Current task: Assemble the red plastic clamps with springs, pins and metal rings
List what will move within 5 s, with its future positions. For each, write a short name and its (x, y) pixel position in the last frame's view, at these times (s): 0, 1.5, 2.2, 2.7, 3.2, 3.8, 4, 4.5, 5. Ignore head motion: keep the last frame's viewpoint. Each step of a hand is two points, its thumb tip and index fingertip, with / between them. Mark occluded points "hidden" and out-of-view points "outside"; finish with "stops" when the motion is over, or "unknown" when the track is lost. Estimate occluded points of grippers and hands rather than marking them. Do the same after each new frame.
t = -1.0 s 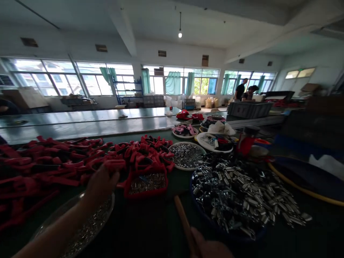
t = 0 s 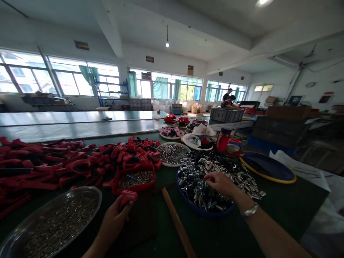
red and black clamp handle: (126, 199) (175, 178) (189, 175) (154, 190) (139, 202) (139, 203) (141, 205) (149, 215) (149, 214)
metal coil spring: (205, 180) (202, 165) (207, 178) (173, 187) (151, 198) (151, 196) (151, 198) (144, 193) (148, 191)
left hand: (135, 200)/(133, 198) (178, 181)/(179, 182) (186, 177)/(187, 174) (163, 188)/(161, 186) (151, 195)/(151, 202) (150, 193)/(150, 197) (151, 198)/(152, 201) (154, 209)/(155, 214) (154, 213)/(153, 221)
right hand: (207, 181)/(204, 181) (202, 166)/(199, 159) (206, 179)/(205, 177) (172, 190)/(171, 188) (155, 200)/(154, 199) (156, 199)/(157, 193) (155, 200)/(154, 199) (143, 196)/(141, 186) (146, 196)/(143, 189)

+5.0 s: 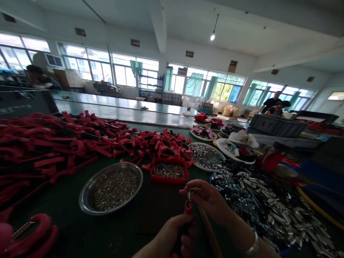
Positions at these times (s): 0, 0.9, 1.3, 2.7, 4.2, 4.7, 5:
red and black clamp handle: (188, 213) (175, 196) (177, 197) (174, 190) (169, 190) (175, 191) (170, 195)
metal coil spring: (193, 191) (177, 185) (178, 185) (174, 187) (171, 179) (172, 180) (167, 184)
small metal clamp insert: hidden hidden hidden (228, 163) (172, 195) (180, 195) (178, 195)
left hand: (193, 214)/(193, 223) (176, 186)/(178, 193) (177, 187)/(179, 194) (181, 189)/(181, 191) (170, 197)/(173, 198) (175, 193)/(178, 197) (179, 190)/(175, 195)
right hand: (191, 195)/(188, 187) (227, 175)/(229, 175) (226, 178)/(229, 179) (221, 165)/(221, 162) (180, 215)/(172, 210) (184, 201)/(181, 192) (180, 194)/(177, 197)

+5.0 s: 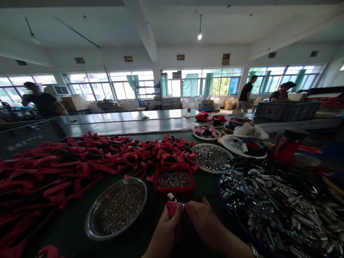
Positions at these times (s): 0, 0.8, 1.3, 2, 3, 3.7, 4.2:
metal coil spring: (171, 196) (172, 198) (174, 197) (188, 213) stops
small metal clamp insert: (183, 207) (180, 204) (181, 213) (177, 220) stops
wooden-handled hammer: (206, 202) (206, 202) (206, 202) (206, 202) (212, 215) (212, 218) (214, 219)
left hand: (182, 203)/(181, 208) (180, 202)/(181, 208) (192, 220)/(183, 213) (180, 229)/(178, 198) (169, 177)/(166, 180) (175, 198)/(177, 199) (182, 202)/(182, 204)
right hand: (185, 207)/(183, 210) (185, 205)/(185, 207) (187, 204)/(184, 231) (193, 218)/(197, 211) (221, 236)/(217, 222) stops

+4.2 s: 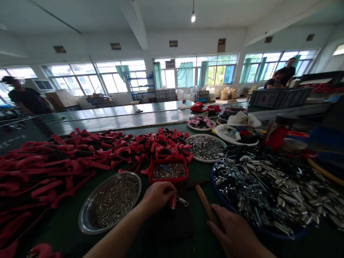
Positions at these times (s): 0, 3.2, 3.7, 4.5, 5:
red and black clamp handle: (173, 202) hidden (175, 205) (169, 213) (171, 213)
metal coil spring: (183, 202) hidden (184, 187) (183, 193) (180, 194)
red hooked clamp arm: hidden (42, 188) (58, 170) (159, 193) (163, 192)
wooden-handled hammer: (206, 204) (194, 211) stops
left hand: (175, 191)/(176, 193) (40, 196)/(45, 180) (65, 168)/(68, 165) (161, 192)/(169, 198) (167, 199)/(171, 187)

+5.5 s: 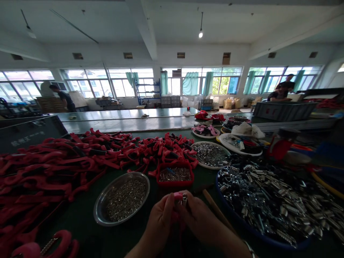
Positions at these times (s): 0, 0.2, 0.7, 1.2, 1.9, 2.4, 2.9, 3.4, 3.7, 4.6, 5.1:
red and black clamp handle: (180, 216) (180, 220) (178, 220) (176, 210) (172, 210) (172, 210) (172, 210) (174, 210) (174, 210) (175, 210) (177, 210)
left hand: (174, 193)/(183, 197) (176, 197)/(182, 210) (175, 191)/(180, 201) (186, 222)/(169, 187) (169, 178)/(167, 175) (167, 175)/(165, 172) (171, 177)/(171, 175) (175, 193)/(175, 195) (176, 195)/(175, 197) (173, 203)/(174, 197) (184, 245)/(177, 200)
right hand: (178, 202)/(176, 205) (178, 210)/(176, 213) (172, 202)/(172, 208) (178, 187)/(175, 199) (181, 173)/(181, 170) (184, 176)/(183, 176) (191, 194)/(188, 197) (187, 196)/(187, 198) (190, 200)/(185, 200) (196, 211)/(184, 197) (193, 206)/(183, 196)

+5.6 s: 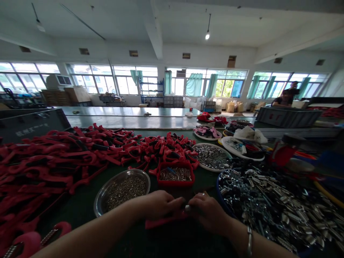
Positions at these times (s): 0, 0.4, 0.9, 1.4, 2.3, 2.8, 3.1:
red and black clamp handle: (175, 211) (171, 195) (168, 197) (167, 201) stops
metal coil spring: (188, 209) (181, 197) (177, 195) (176, 201) stops
red hooked clamp arm: (169, 219) (177, 212) (176, 208) (174, 215) (177, 213) stops
small metal clamp insert: (174, 201) (170, 190) (166, 191) (165, 196) hidden hidden hidden
blue-handled awl: (171, 171) (171, 171) (171, 171) (171, 171) (187, 158) (191, 187) (190, 189)
left hand: (183, 204)/(176, 214) (176, 200)/(169, 201) (170, 197)/(163, 189) (170, 203)/(160, 190) (176, 218)/(166, 189) stops
right hand: (191, 212)/(188, 207) (184, 198)/(184, 198) (182, 192)/(179, 195) (181, 199)/(180, 200) (182, 164)/(181, 164) (181, 191)/(184, 188) (181, 192)/(184, 190)

